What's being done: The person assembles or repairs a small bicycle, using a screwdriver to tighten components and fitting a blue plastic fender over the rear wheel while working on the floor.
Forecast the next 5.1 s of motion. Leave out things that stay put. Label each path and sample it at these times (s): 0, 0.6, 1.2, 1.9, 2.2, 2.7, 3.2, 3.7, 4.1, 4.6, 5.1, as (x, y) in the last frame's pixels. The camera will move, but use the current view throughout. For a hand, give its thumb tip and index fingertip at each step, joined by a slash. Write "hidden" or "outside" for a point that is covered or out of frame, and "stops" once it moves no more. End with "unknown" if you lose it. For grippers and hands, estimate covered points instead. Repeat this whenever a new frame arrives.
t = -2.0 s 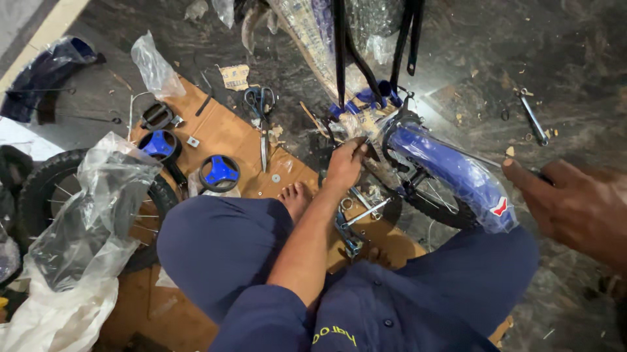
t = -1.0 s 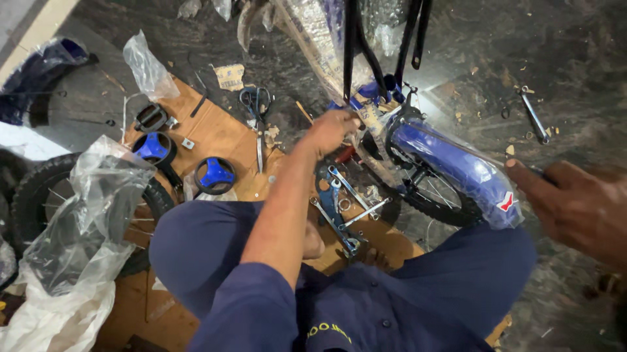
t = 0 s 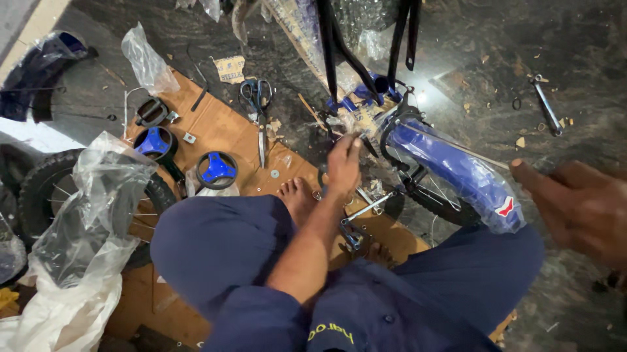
long screwdriver with teal and black handle: (495, 163) (483, 154) (482, 161) (487, 165) (490, 165) (365, 183) (368, 165) (377, 161) (399, 148) (445, 104) (425, 109)
small steel spanner: (359, 139) (351, 132) (340, 119) (350, 135) (356, 141) (350, 137) (350, 136) (350, 137) (349, 135) hidden hidden
left hand: (360, 140)/(359, 132) (349, 135)/(351, 131) (345, 124)/(344, 122) (355, 139)/(359, 140) (359, 142)/(358, 136) (356, 138)/(356, 134) (357, 140)/(356, 135) (358, 139)/(355, 133) (357, 138)/(356, 133) (387, 170)/(351, 128) (392, 168)/(349, 128)
right hand: (547, 205)/(526, 175) (534, 197)/(506, 161) (536, 203)/(504, 170) (544, 209)/(505, 171) (541, 205)/(514, 165) (387, 188)/(399, 170) (389, 178)/(397, 161) (385, 177)/(397, 159) (388, 176)/(404, 167) (440, 129)/(437, 121) (424, 121)/(420, 125)

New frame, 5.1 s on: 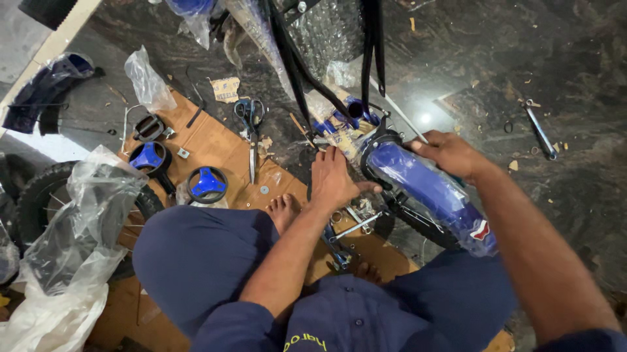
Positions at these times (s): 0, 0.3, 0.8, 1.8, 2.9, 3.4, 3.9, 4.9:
long screwdriver with teal and black handle: (415, 132) (417, 130) (414, 130) (461, 182) (457, 181) (460, 180) (461, 180) (456, 187)
small steel spanner: hidden hidden (321, 142) (342, 154) (342, 157) (348, 163) (332, 149) (325, 144)
left hand: (380, 190)/(339, 148) (384, 188)/(336, 149) (381, 186)/(338, 146) (347, 158)/(346, 152) (348, 159)/(345, 157) (351, 165)/(347, 154) (338, 153)/(338, 148) (314, 129)/(335, 138)
right hand: (413, 144)/(412, 147) (412, 143)/(414, 144) (414, 144)/(421, 144) (512, 218)/(489, 190) (512, 227)/(485, 197) (522, 238)/(487, 192) (518, 224)/(484, 190) (519, 246)/(480, 195)

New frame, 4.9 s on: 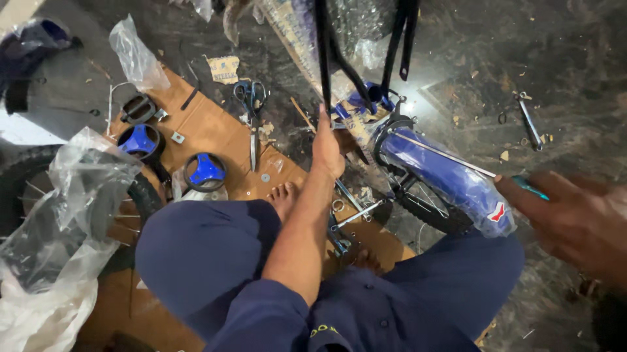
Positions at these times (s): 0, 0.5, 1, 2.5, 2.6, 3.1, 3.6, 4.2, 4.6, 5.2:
long screwdriver with teal and black handle: (478, 169) (479, 169) (486, 169) (487, 167) (488, 164) (492, 157) (429, 235) (394, 216) stops
small blue bicycle with plastic-wrapped fender: (368, 121) (368, 121) (368, 121) (367, 125) (368, 123) (365, 126) (355, 118) (351, 116) (352, 120) (357, 114)
left hand: (326, 110)/(346, 120) (323, 120)/(338, 117) (326, 128)/(344, 122) (358, 136)/(362, 138) (358, 136)/(364, 134) (356, 139)/(361, 133) (329, 153)/(328, 143) (402, 166)/(370, 141) (400, 164)/(369, 145) (401, 165)/(376, 147)
right hand: (541, 226)/(504, 177) (555, 222)/(556, 211) (548, 224)/(529, 187) (543, 205)/(508, 177) (539, 209)/(506, 181) (524, 208)/(498, 174) (457, 254)/(436, 232) (434, 108)/(430, 106) (428, 103)/(413, 125) (418, 118)/(417, 122)

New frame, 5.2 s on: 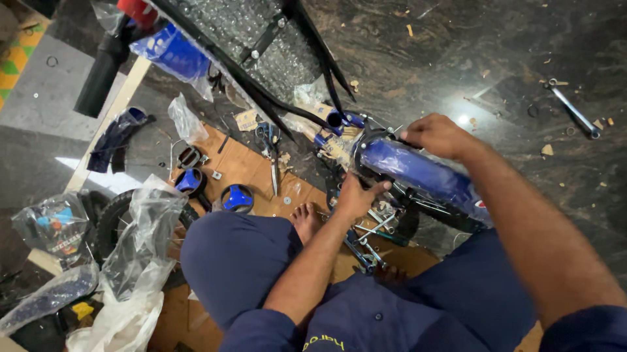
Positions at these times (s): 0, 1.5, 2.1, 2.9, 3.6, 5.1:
small steel spanner: hidden hidden hidden hidden (337, 185) (352, 168)
chrome T-shaped socket wrench: (377, 227) (377, 227) (377, 227) (400, 221) (377, 234) (371, 228)
left hand: (389, 186)/(368, 171) (339, 190)/(328, 184) (327, 207)/(325, 201) (329, 215)/(321, 210) (349, 187)/(344, 177) (351, 167)/(349, 158)
right hand: (401, 138)/(406, 141) (380, 251)/(378, 247) (375, 251)/(379, 249) (369, 215)/(365, 209) (373, 207)/(370, 199) (374, 154)/(379, 139)

